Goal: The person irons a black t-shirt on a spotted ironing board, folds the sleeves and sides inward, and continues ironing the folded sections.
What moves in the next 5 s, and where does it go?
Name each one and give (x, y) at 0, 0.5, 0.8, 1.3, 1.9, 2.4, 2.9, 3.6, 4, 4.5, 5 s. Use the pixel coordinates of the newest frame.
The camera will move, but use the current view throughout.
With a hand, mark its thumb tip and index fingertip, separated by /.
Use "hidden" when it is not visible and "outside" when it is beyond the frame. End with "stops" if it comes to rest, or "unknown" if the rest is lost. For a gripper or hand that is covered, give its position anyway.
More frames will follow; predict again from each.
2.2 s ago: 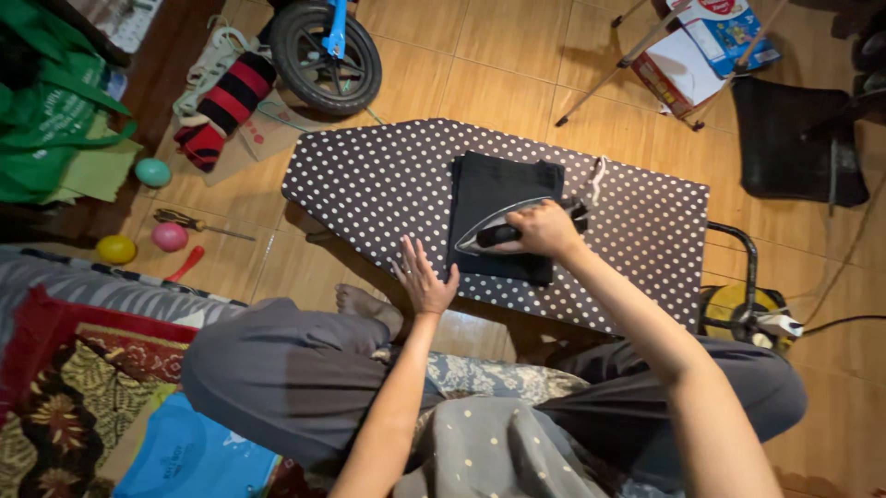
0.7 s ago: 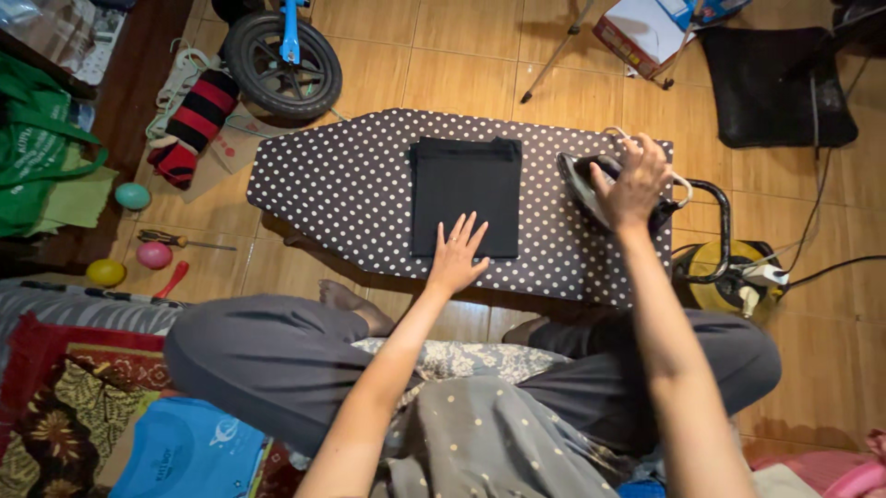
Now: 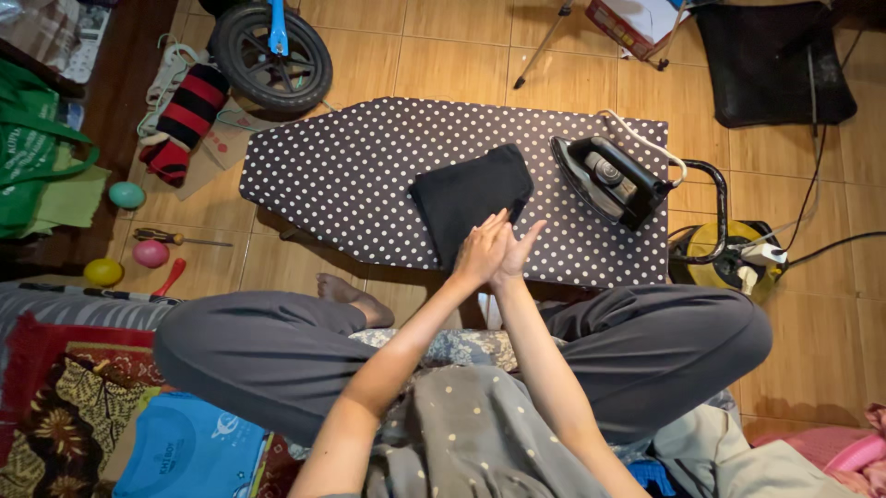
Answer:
folded black t-shirt: (471, 202) (484, 170) (472, 218) (467, 212) (468, 194) stops
left hand: (504, 227)/(502, 209) (454, 180)/(478, 158) (390, 217)/(429, 205) (448, 244)/(437, 231) (435, 220)/(412, 202) (432, 219)/(417, 206) (434, 221)/(411, 210) (433, 218)/(424, 215) (441, 204)/(429, 215) (454, 208)/(454, 209) (450, 209)/(443, 210)
right hand: (541, 224)/(501, 210) (482, 195)/(490, 164) (433, 256)/(445, 223) (509, 221)/(532, 203) (512, 198)/(537, 177) (508, 212)/(518, 209) (501, 204)/(496, 206) (498, 209)/(496, 203) stops

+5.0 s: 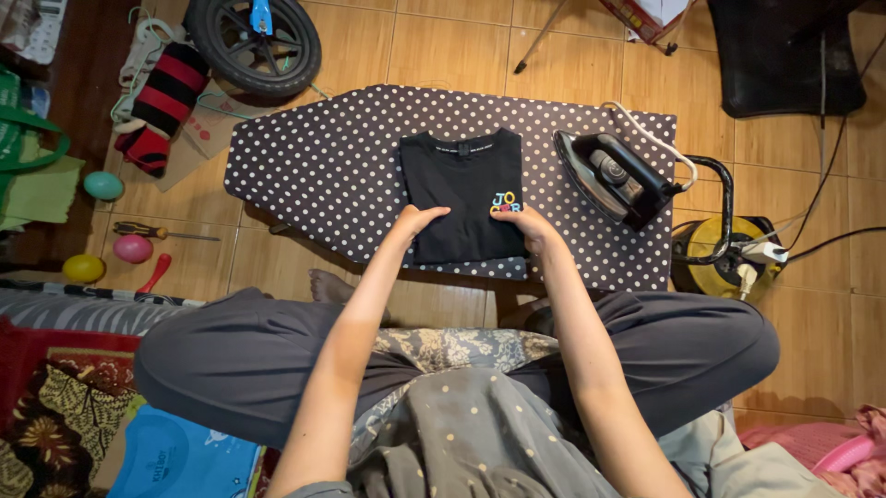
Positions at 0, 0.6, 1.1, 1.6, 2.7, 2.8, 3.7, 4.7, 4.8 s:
black clothes iron: (615, 178) (615, 178) (615, 178) (615, 178) (469, 159) (463, 159) (543, 183) (480, 203) (473, 227)
left hand: (447, 211)/(439, 210) (453, 214)/(443, 207) (418, 198)/(407, 193) (473, 229)/(461, 200) (425, 245)/(409, 240) (424, 245)/(409, 241) (421, 245)/(406, 232) (350, 216)/(329, 200) (351, 215)/(330, 200)
right hand: (493, 215)/(492, 208) (496, 216)/(496, 209) (522, 195)/(531, 185) (484, 217)/(492, 185) (439, 154)/(475, 152) (433, 162)/(470, 154) (533, 187)/(564, 172) (463, 212)/(490, 193) (463, 239)/(481, 210)

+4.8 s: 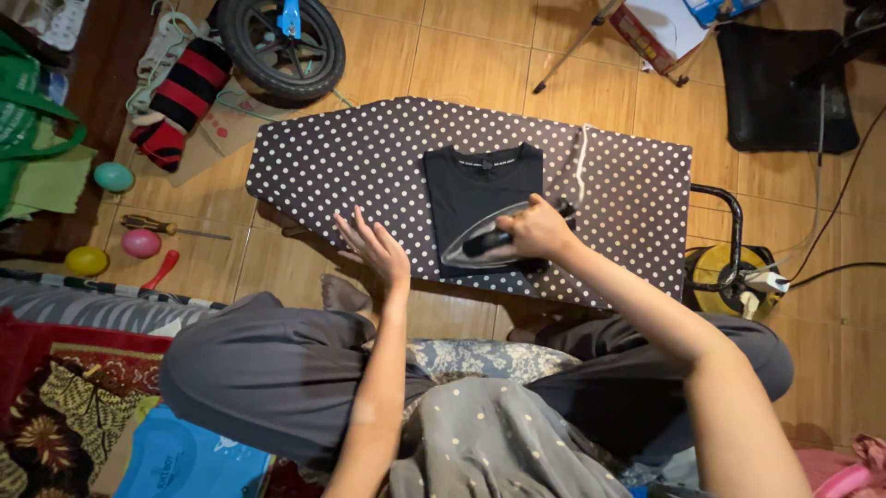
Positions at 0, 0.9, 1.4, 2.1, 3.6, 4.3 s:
black clothes iron: (501, 242) (506, 249) (513, 233) (509, 233) (529, 200) (584, 195)
left hand: (374, 223)/(354, 206) (422, 260)/(417, 255) (444, 264)/(438, 264) (439, 268)/(441, 268) (434, 270)/(432, 272) (433, 278)/(429, 279)
right hand: (488, 252)/(507, 224) (487, 256)/(515, 235) (494, 238)/(521, 220) (484, 234)/(516, 223) (509, 206)/(535, 192) (562, 193)/(592, 185)

